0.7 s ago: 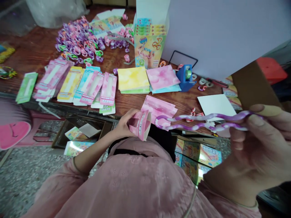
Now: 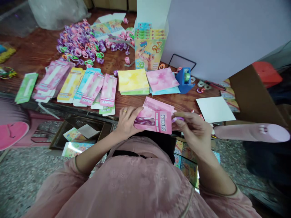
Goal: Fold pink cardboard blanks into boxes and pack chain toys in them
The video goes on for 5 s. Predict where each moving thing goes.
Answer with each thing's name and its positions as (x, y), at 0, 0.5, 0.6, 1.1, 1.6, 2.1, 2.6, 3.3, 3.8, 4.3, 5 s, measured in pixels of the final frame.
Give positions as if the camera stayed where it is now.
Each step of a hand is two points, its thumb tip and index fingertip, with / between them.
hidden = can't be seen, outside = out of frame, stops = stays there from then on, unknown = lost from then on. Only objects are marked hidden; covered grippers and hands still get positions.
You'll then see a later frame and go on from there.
pink window box: (148, 121) (147, 119) (147, 120) (148, 118) (150, 118) (152, 121) (145, 128) (146, 132) (154, 129) (156, 129) (153, 126)
purple and white chain toy: (159, 122) (149, 121) (149, 122) (152, 119) (154, 119) hidden hidden hidden hidden hidden hidden
left hand: (147, 127)/(141, 108) (145, 126)/(144, 109) (146, 126)/(145, 110) (149, 124)/(148, 108) (149, 124)/(149, 107) (152, 129)/(157, 114) (152, 139)/(155, 132) (142, 119)/(143, 114) (160, 134)/(149, 113) (162, 136)/(153, 115) (160, 132)/(149, 109)
right hand: (177, 120)/(176, 114) (164, 123)/(167, 123) (160, 125)/(163, 125) (159, 121)/(168, 120) (160, 115)/(163, 114) (167, 117)/(162, 112) (155, 121)/(154, 121) (156, 122)/(150, 118) (157, 121)/(155, 117) (160, 123)/(157, 118) (158, 125)/(159, 122)

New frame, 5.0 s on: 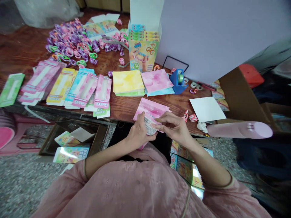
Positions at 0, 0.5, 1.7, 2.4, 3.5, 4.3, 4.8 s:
pink window box: (149, 128) (135, 126) (136, 119) (140, 117) (124, 80) (128, 80) (128, 80)
left hand: (156, 133)/(145, 111) (141, 112)/(139, 108) (136, 110)/(132, 104) (141, 115)/(143, 112) (142, 87)/(143, 78) (107, 100)/(95, 90) (132, 109)/(122, 99)
right hand: (154, 126)/(154, 124) (189, 81)/(188, 86) (170, 87)/(171, 91) (140, 108)/(145, 116) (197, 109)/(199, 112) (181, 112)/(181, 113) (158, 110)/(159, 105)

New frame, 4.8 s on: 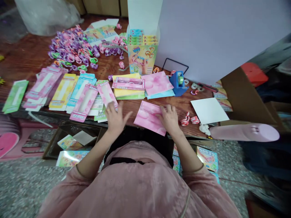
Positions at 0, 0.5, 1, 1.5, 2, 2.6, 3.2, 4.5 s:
pink cardboard insert: (151, 118) (153, 117) (152, 118) (150, 112) (148, 119) (147, 123) (145, 117) (142, 116)
left hand: (132, 112)/(123, 103) (143, 127)/(143, 123) (142, 125)/(142, 123) (144, 115)/(137, 106) (146, 109)/(145, 107) (157, 113)/(156, 110) (153, 108)/(150, 112) (105, 102)/(118, 100)
right hand: (159, 113)/(159, 108) (158, 115)/(157, 111) (159, 117)/(154, 111) (162, 111)/(166, 101) (157, 113)/(150, 115) (152, 117)/(150, 107) (152, 120)/(156, 104) (154, 127)/(152, 106)

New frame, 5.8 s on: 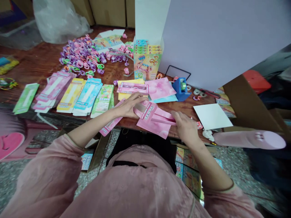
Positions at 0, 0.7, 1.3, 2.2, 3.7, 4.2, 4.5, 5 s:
pink cardboard insert: (163, 116) (173, 119) (174, 127) (167, 120) (158, 126) (153, 129) (152, 132) (152, 132)
pink window box: (142, 109) (151, 111) (156, 120) (155, 113) (152, 124) (154, 129) (157, 132) (156, 132)
flat pink window box blank: (112, 121) (115, 111) (114, 116) (103, 101) (99, 101) stops
left hand: (143, 118)/(149, 101) (148, 117)/(158, 104) (154, 127)/(163, 111) (110, 109)/(100, 95) (139, 129)/(142, 113) (140, 136)/(143, 118) (142, 141)/(145, 120) (144, 140)/(142, 123)
right hand: (177, 121)/(170, 116) (189, 121)/(184, 118) (190, 127)/(185, 124) (177, 130)/(180, 129) (172, 126)/(166, 129) (168, 132)/(160, 134) (164, 137)/(158, 128) (162, 134)/(160, 131)

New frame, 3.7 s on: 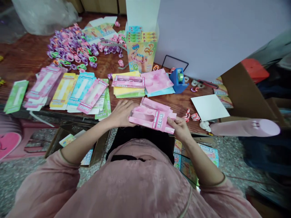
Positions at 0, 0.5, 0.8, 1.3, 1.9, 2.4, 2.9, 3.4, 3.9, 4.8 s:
pink cardboard insert: (155, 120) (150, 123) (149, 125) (149, 126) (150, 130) (148, 129) hidden hidden hidden hidden
pink window box: (149, 117) (151, 122) (154, 126) (153, 126) (154, 130) (152, 130) (138, 118) (138, 123) (152, 131) (130, 119)
red and pink chain toy: (186, 116) (186, 116) (186, 116) (186, 116) (186, 116) (186, 116) (186, 116) (183, 117) (166, 107) (156, 108)
left hand: (136, 124)/(139, 107) (137, 130)/(140, 112) (140, 135)/(142, 114) (142, 134)/(139, 117) (141, 138)/(139, 120) (138, 138)/(136, 120) (138, 131)/(141, 111) (144, 100)/(155, 108) (169, 118)/(165, 115) (140, 98)/(140, 104)
right hand: (168, 119)/(163, 122) (165, 125)/(157, 127) (160, 130)/(155, 121) (159, 127)/(158, 125) (158, 127)/(156, 129) (157, 127)/(158, 128) (187, 118)/(183, 119) (177, 119)/(181, 117) (164, 120)/(162, 114) (165, 114)/(164, 112)

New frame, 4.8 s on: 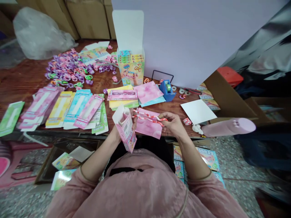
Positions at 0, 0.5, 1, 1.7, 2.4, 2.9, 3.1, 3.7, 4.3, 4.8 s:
pink window box: (126, 130) (130, 131) (127, 134) (125, 135) (134, 131) (136, 128) (137, 127) (138, 130) (142, 132) (140, 132)
red and pink chain toy: (149, 117) (150, 121) (148, 122) (143, 121) (176, 120) (169, 122) (157, 124) (142, 130) (146, 133) hidden
left hand: (133, 110)/(134, 115) (137, 113)/(134, 117) (132, 116)/(131, 119) (129, 117)/(130, 121) (139, 146)/(135, 119) (139, 135)/(137, 117) (138, 135)/(138, 117) (139, 137)/(143, 119) (146, 138)/(148, 120) (143, 139)/(147, 131)
right hand: (158, 122)/(157, 120) (155, 124)/(153, 122) (153, 125)/(151, 122) (149, 119)/(150, 119) (187, 121)/(193, 118) (167, 122)/(170, 119) (160, 123)/(159, 119) (149, 130)/(152, 130) (147, 131)/(153, 124) (147, 132)/(150, 126)

